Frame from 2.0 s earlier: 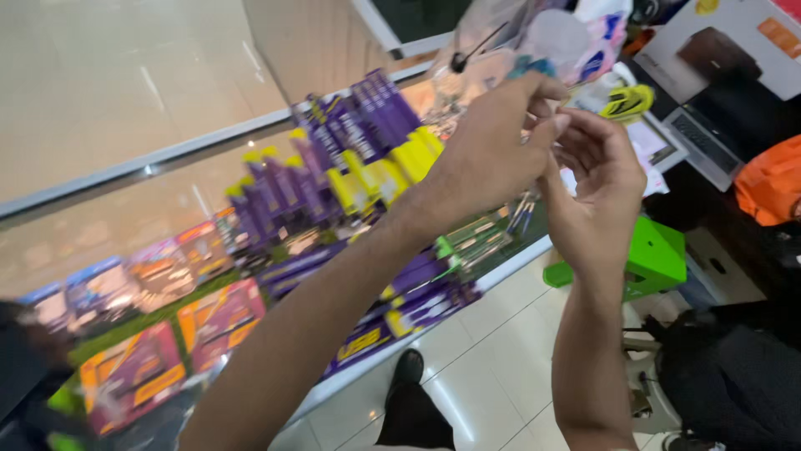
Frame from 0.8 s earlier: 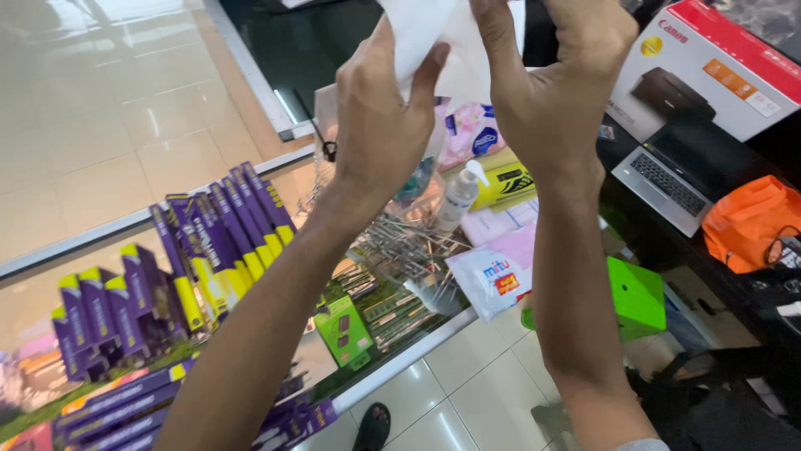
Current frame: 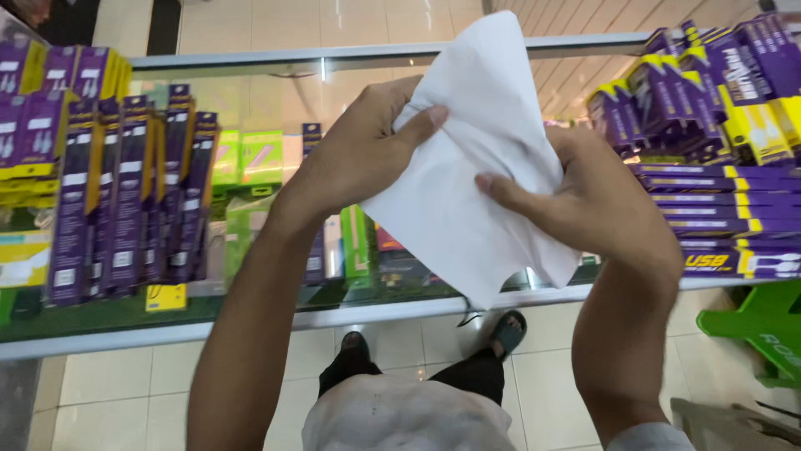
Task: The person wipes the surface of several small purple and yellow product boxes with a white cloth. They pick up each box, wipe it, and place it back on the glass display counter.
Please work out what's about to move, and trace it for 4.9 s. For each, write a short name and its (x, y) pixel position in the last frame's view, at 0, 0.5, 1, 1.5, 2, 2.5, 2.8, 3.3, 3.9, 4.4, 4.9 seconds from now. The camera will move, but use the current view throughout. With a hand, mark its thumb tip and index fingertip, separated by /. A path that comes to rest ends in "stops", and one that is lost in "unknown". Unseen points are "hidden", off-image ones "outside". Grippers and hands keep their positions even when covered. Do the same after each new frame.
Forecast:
white wiping cloth: (473, 169) (505, 181) (446, 188) (437, 137) (438, 177) (434, 190) (412, 183) (407, 227) (417, 207) (464, 206) (452, 229)
slim purple and yellow cable box: (313, 207) (418, 218) (431, 226) (450, 238) (420, 262) (400, 276) (394, 280) (388, 263) (387, 240) (382, 242) (396, 231)
left hand: (438, 109)/(448, 127) (439, 216)/(404, 199) (440, 221)/(444, 199) (394, 254)/(457, 208) (363, 262)/(443, 224) (342, 270)/(432, 237) (351, 232)/(419, 218) (345, 221)/(398, 195) (374, 241)/(408, 217) (405, 245)/(399, 201) (411, 246)/(401, 199)
right hand: (482, 184)/(495, 180) (540, 171)/(521, 136) (426, 265)/(416, 204) (477, 176)/(476, 141) (458, 205)/(460, 199) (474, 206)/(476, 186) (416, 247)/(412, 243) (415, 271)/(394, 252) (394, 288)/(400, 242) (498, 224)/(494, 200) (454, 234)/(453, 204)

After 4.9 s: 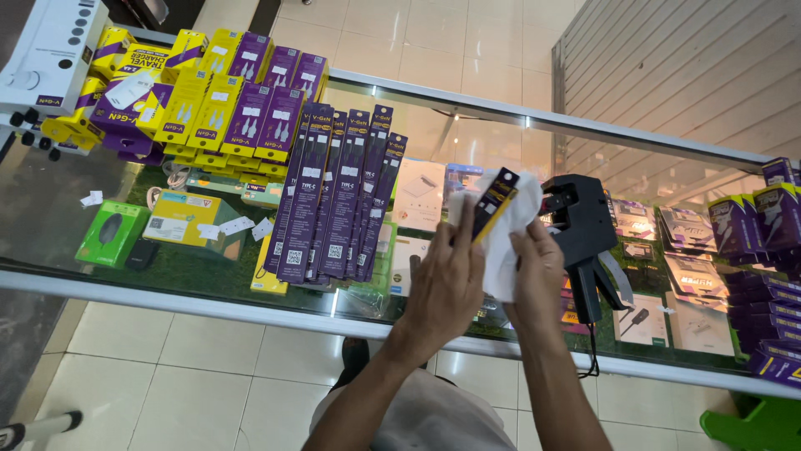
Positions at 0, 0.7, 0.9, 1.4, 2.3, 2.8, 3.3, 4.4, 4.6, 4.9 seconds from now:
white wiping cloth: (507, 232) (432, 207) (341, 280) (289, 248) (174, 305) (170, 315) (339, 142) (377, 118) (366, 114) (381, 118)
slim purple and yellow cable box: (473, 228) (274, 240) (219, 268) (175, 205) (104, 219) (82, 177) (64, 178) stops
slim purple and yellow cable box: (345, 194) (345, 194) (345, 194) (345, 194) (345, 194) (345, 194) hidden (316, 198) (321, 191) (326, 184)
left hand: (476, 244)/(469, 195) (268, 268)/(284, 203) (218, 301)/(240, 228) (93, 190)/(80, 175) (103, 215)/(46, 224) (100, 169)/(58, 184) (301, 173)/(288, 163) (323, 208)/(309, 173) (327, 209)/(313, 174) (328, 196)/(321, 156)
right hand: (509, 238)/(510, 207) (476, 191)/(447, 157) (309, 230)/(302, 196) (256, 192)/(280, 205) (159, 233)/(168, 225) (173, 236)/(167, 211) (358, 107)/(360, 92) (367, 115)/(377, 96) (368, 110)/(369, 96) (381, 130)/(389, 115)

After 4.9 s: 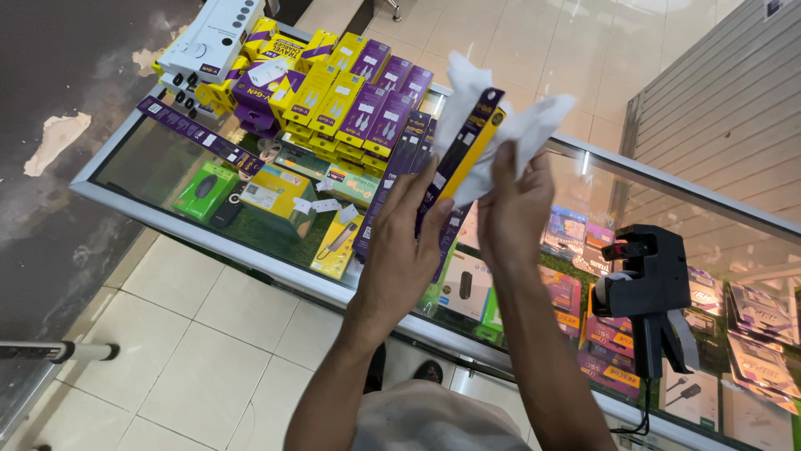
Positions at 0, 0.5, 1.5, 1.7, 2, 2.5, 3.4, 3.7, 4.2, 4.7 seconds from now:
white wiping cloth: (498, 132) (425, 187) (426, 146) (428, 141) (475, 123) (386, 194) (366, 198) (381, 194) (393, 196) (518, 211)
slim purple and yellow cable box: (441, 179) (397, 159) (374, 212) (380, 204) (365, 198) (253, 202) (203, 132) (212, 123) stops
left hand: (447, 189)/(441, 154) (396, 166)/(383, 130) (394, 198)/(361, 143) (394, 201)/(353, 140) (391, 202)/(336, 138) (268, 213)/(271, 173) (218, 169)/(237, 132) (228, 148)/(239, 124) (390, 205)/(385, 178) (497, 180)/(457, 145)
right hand: (497, 142)/(504, 131) (407, 238)/(421, 200) (445, 193)/(397, 163) (452, 188)/(406, 154) (484, 147)/(469, 112) (404, 191)/(394, 172) (405, 175)/(367, 169) (399, 176)/(377, 166) (400, 204)/(404, 191) (515, 216)/(521, 195)

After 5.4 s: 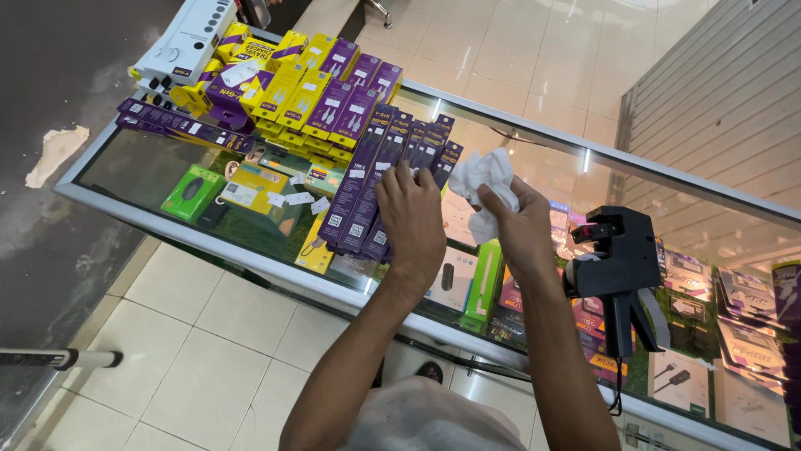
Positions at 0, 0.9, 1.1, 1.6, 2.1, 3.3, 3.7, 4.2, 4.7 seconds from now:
white wiping cloth: (486, 188) (432, 207) (438, 195) (446, 207) (457, 207) (475, 205) (484, 181) (404, 156) (396, 149)
slim purple and yellow cable box: (411, 182) (353, 231) (351, 232) (366, 229) (381, 230) (356, 220) (336, 207) (357, 212) (355, 206)
left hand: (420, 185)/(423, 181) (372, 238)/(391, 212) (370, 243)/(389, 216) (386, 243)/(407, 217) (400, 244)/(418, 220) (375, 233)/(395, 201) (347, 224)/(337, 173) (365, 227)/(378, 177) (364, 224)/(376, 177)
right hand: (478, 189)/(486, 173) (387, 206)/(388, 202) (402, 187)/(405, 189) (408, 218)/(397, 206) (417, 213)/(411, 208) (451, 211)/(454, 213) (458, 193)/(474, 124) (417, 161)/(410, 153) (418, 160)/(407, 156)

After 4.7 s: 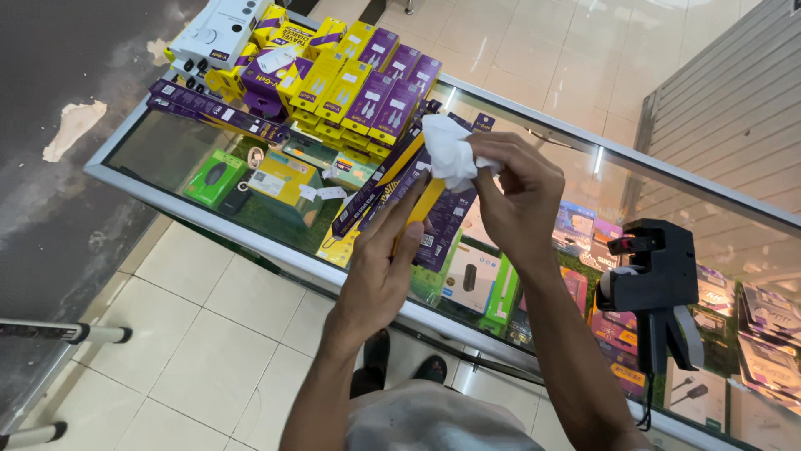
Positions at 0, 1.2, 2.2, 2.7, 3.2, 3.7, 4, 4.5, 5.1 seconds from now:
white wiping cloth: (449, 150) (402, 299) (383, 165) (459, 144) (498, 158) (517, 160) (526, 170) (539, 168) (439, 175)
slim purple and yellow cable box: (416, 210) (391, 182) (220, 118) (212, 109) stops
slim purple and yellow cable box: (384, 170) (384, 170) (384, 170) (384, 170) (390, 155) (447, 196) (448, 200) (433, 192) (443, 196)
left hand: (419, 228)/(430, 179) (392, 189)/(382, 141) (238, 140)/(256, 112) (363, 149)/(364, 112) (381, 180)/(376, 147) (434, 217)/(438, 173) (438, 225)/(438, 181) (430, 215)/(419, 172) (436, 223)/(404, 157)
right hand: (470, 163)/(462, 158) (401, 283)/(392, 263) (392, 183)/(393, 143) (470, 167)/(486, 119) (528, 162)/(513, 134) (518, 159)/(520, 142) (528, 161)/(526, 154) (535, 179)/(559, 141) (452, 208)/(426, 187)

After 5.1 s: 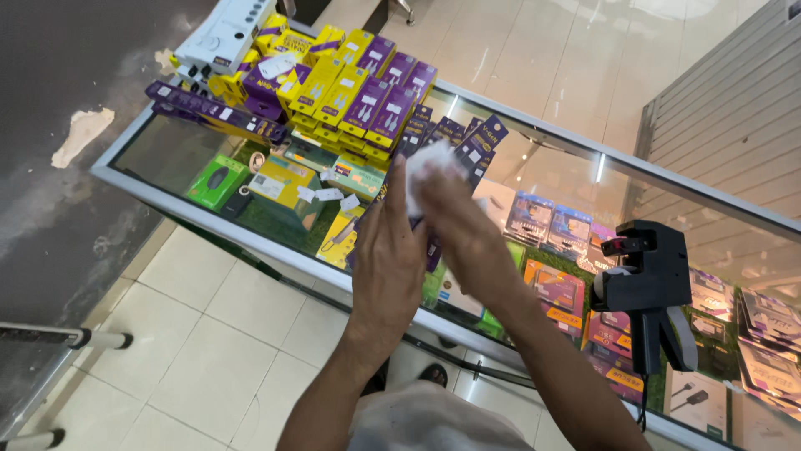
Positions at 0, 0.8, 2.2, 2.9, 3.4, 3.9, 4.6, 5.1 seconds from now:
white wiping cloth: (429, 173) (432, 133) (478, 118) (462, 122) (457, 122) (406, 173) (482, 154) (518, 174)
slim purple and yellow cable box: (432, 190) (204, 127) (210, 102) stops
slim purple and yellow cable box: (404, 182) (404, 182) (385, 173) (393, 171) (415, 151) (348, 157) (213, 101) (211, 96)
left hand: (427, 219)/(394, 153) (208, 139)/(215, 114) (387, 189)/(384, 158) (396, 192)/(389, 152) (402, 179)/(398, 132) (333, 188)/(335, 146) (220, 119)/(244, 85) (409, 193)/(393, 171)
right hand: (442, 204)/(417, 184) (448, 156)/(424, 139) (479, 132)/(488, 91) (462, 137)/(455, 112) (435, 148)/(446, 116) (407, 193)/(410, 166) (485, 173)/(485, 145) (522, 187)/(523, 154)

